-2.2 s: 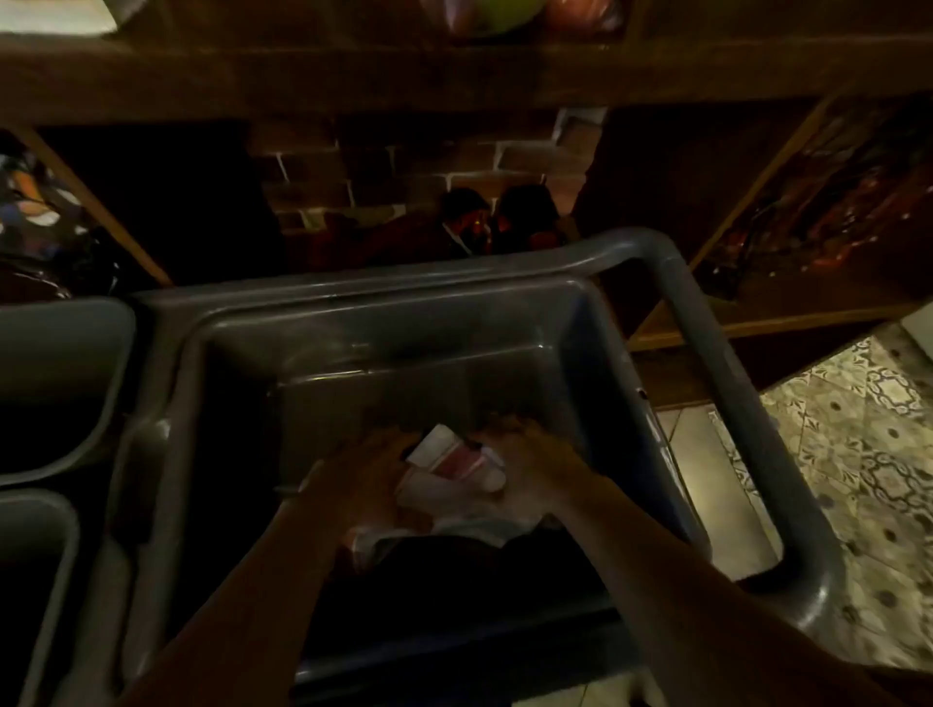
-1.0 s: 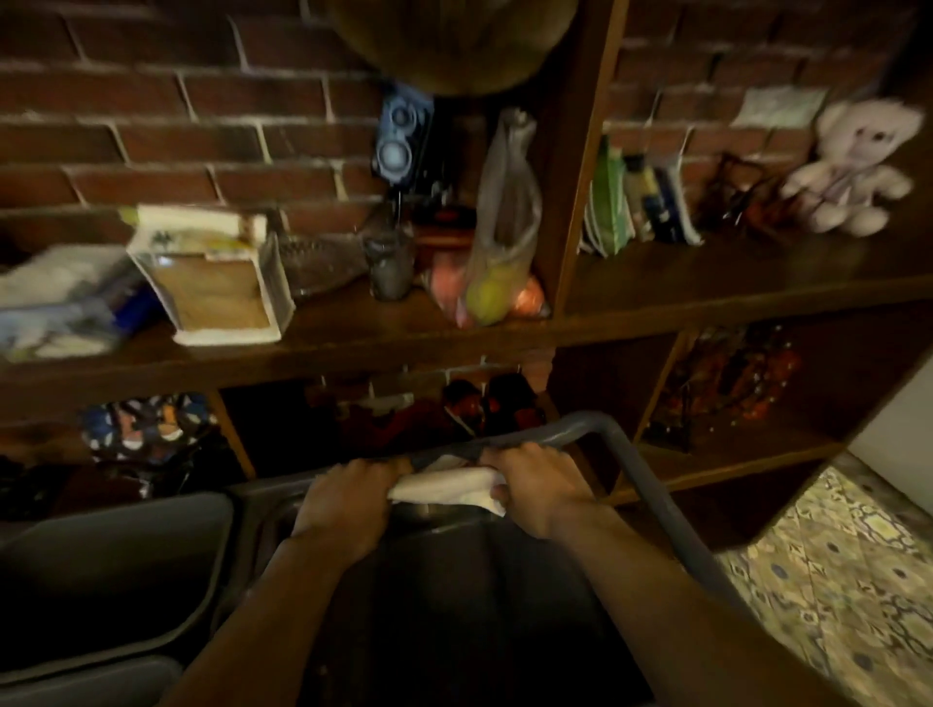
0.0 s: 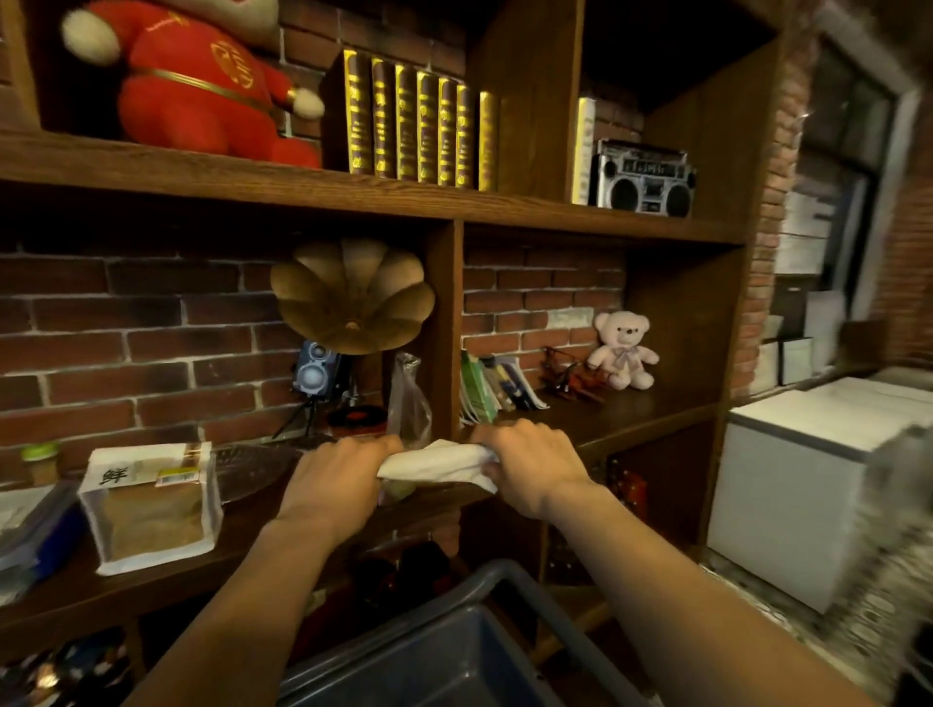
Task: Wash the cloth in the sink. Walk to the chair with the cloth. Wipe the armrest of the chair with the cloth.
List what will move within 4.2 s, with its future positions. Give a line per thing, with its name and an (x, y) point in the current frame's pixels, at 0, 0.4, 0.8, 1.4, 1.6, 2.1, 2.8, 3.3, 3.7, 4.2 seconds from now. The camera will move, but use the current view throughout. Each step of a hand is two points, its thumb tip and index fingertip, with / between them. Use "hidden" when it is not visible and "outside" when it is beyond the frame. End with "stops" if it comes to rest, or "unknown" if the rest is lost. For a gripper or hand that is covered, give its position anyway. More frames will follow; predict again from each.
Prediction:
white cloth with pink stripes: (439, 464) (623, 492) (915, 532) outside outside outside outside outside outside outside
left hand: (385, 481)/(409, 453) (559, 484)/(591, 473) (835, 512)/(875, 507) outside outside outside outside outside outside outside
right hand: (487, 460)/(472, 442) (667, 507)/(658, 476) outside outside outside outside outside outside outside outside

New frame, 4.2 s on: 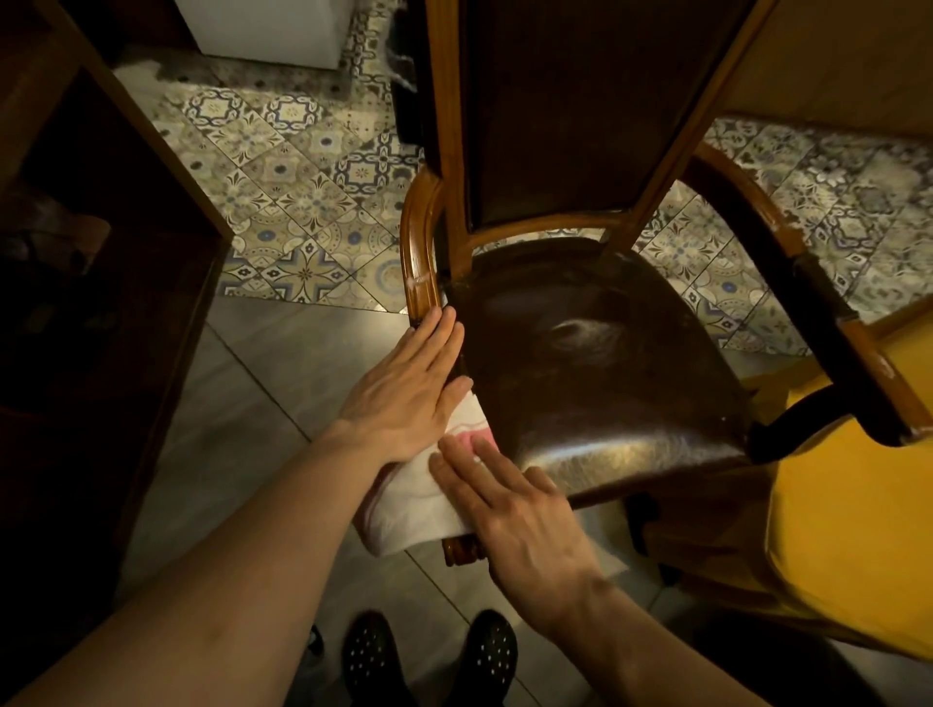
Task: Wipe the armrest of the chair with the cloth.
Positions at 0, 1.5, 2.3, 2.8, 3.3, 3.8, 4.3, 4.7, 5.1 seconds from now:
white cloth with pink stripes: (423, 488) (448, 461) (566, 248) (407, 277) (398, 227) (402, 219) (403, 272) (412, 286) (441, 321)
left hand: (467, 372)/(457, 320) (471, 351)/(468, 304) (474, 364)/(458, 314) (482, 371)/(454, 317) (483, 377)/(454, 319) (479, 372)/(452, 314) (477, 372)/(452, 315) (477, 379)/(458, 325) (445, 383)/(447, 305)
right hand: (488, 522)/(433, 448) (491, 508)/(448, 420) (644, 259)/(615, 204) (467, 319)/(399, 275) (455, 257)/(390, 222) (446, 262)/(387, 218) (446, 318)/(397, 273) (465, 328)/(410, 286) (494, 373)/(464, 338)

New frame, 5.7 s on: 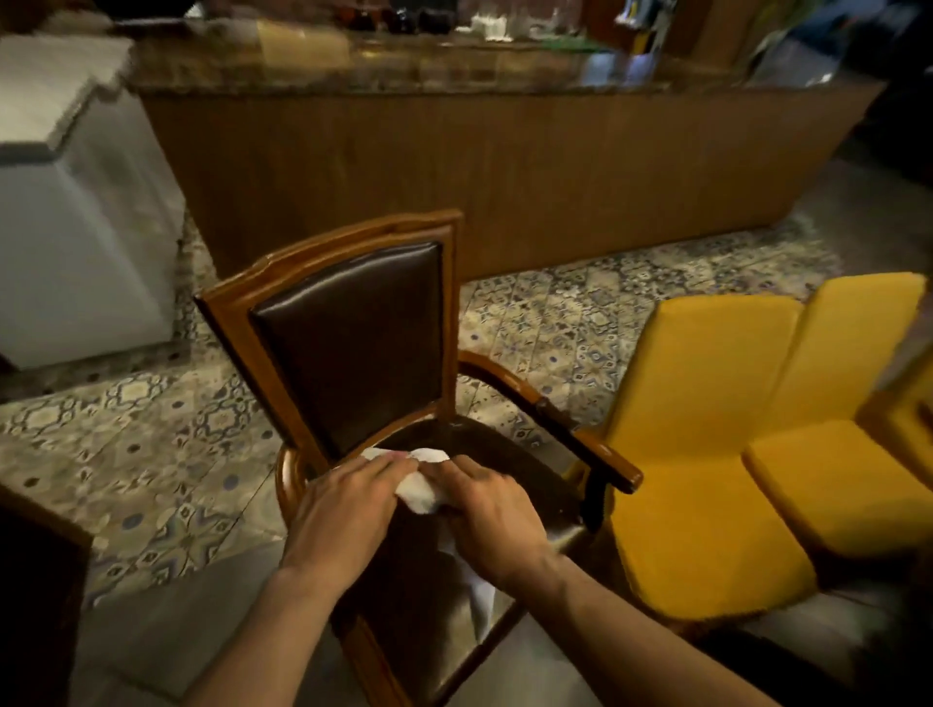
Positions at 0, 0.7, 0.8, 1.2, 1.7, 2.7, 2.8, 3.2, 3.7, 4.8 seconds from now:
white cloth with pink stripes: (417, 478) (514, 440) (517, 435) (564, 384) (611, 372) (596, 452) (603, 458) (612, 464) (597, 449) (603, 453)
left hand: (386, 491)/(419, 447) (472, 469)/(508, 432) (475, 466)/(509, 429) (542, 401)/(559, 374) (598, 395)/(606, 372) (584, 417)/(576, 398) stops
right hand: (443, 522)/(420, 461) (524, 484)/(523, 433) (527, 476)/(524, 426) (577, 414)/(568, 374) (620, 382)/(612, 372) (633, 467)/(606, 451) (649, 470)/(617, 459) (657, 478)/(624, 466) (609, 465)/(592, 434) (639, 460)/(615, 453)

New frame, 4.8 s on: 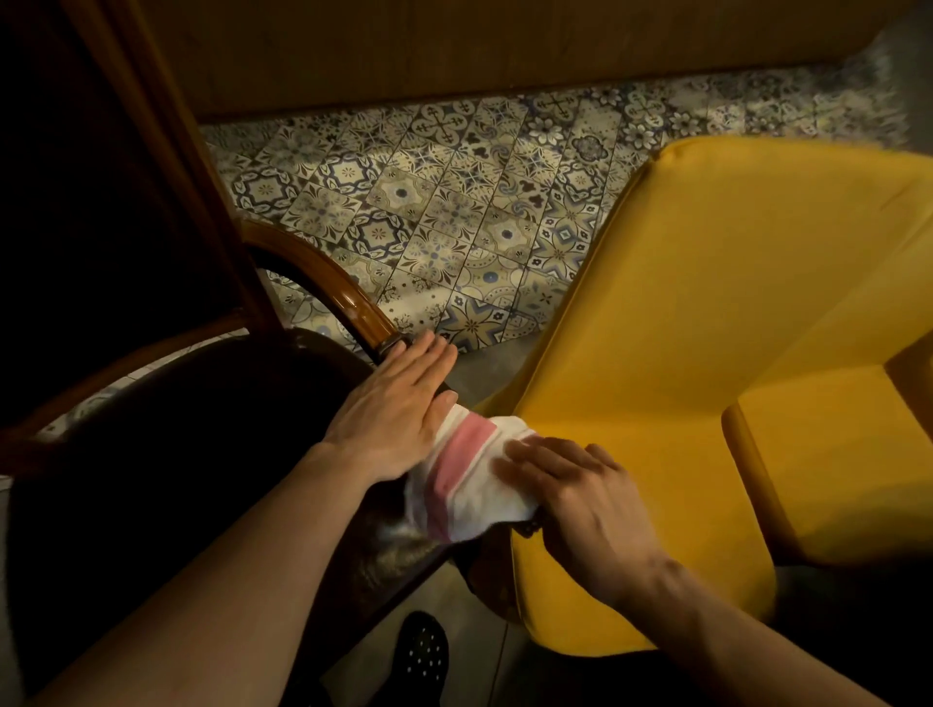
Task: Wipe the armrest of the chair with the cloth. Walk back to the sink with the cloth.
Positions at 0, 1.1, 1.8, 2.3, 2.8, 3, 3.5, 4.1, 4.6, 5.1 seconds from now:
white cloth with pink stripes: (469, 474) (329, 312) (276, 257) (330, 312) (365, 344) (402, 401) (441, 324) hidden hidden hidden
left hand: (453, 387)/(452, 337) (457, 402)/(447, 345) (456, 401)/(446, 341) (459, 401)/(443, 344) (393, 399)/(388, 373) (413, 433)/(382, 333) (366, 246)/(417, 177) unknown
right hand: (532, 509)/(498, 468) (412, 326)/(338, 305) (369, 273)/(290, 248) (416, 326)/(346, 306) (435, 355)/(383, 341) (460, 373)/(408, 362) (467, 351)/(445, 252) unknown

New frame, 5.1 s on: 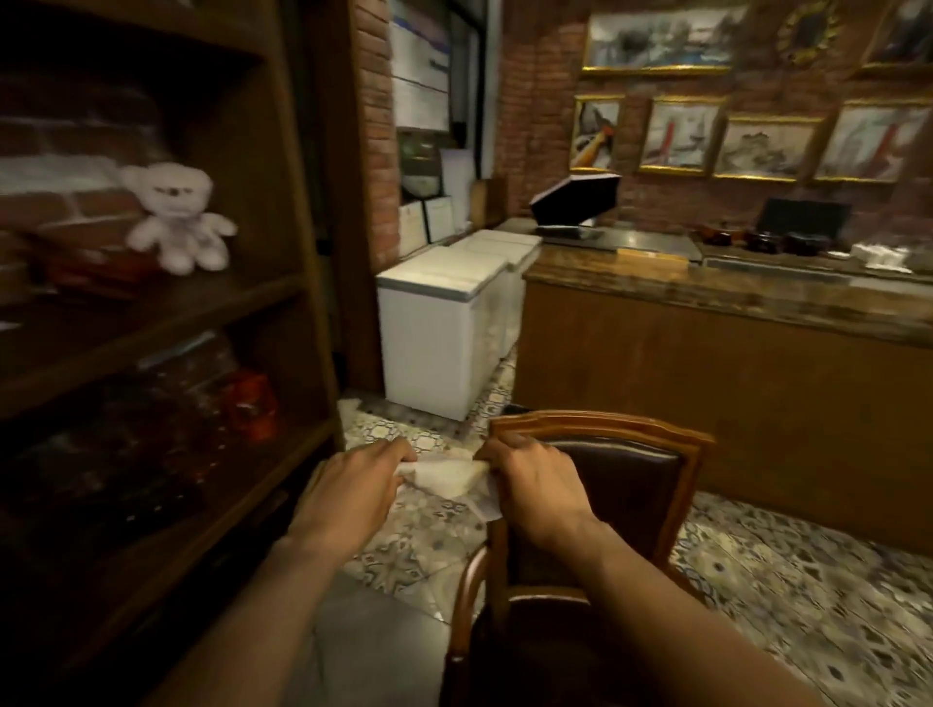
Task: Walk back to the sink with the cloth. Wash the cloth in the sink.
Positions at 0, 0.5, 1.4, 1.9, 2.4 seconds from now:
white cloth with pink stripes: (450, 481) outside outside outside outside
left hand: (402, 477)/(418, 458) outside outside outside outside
right hand: (494, 475)/(475, 452) (2, 610)/outside outside outside outside

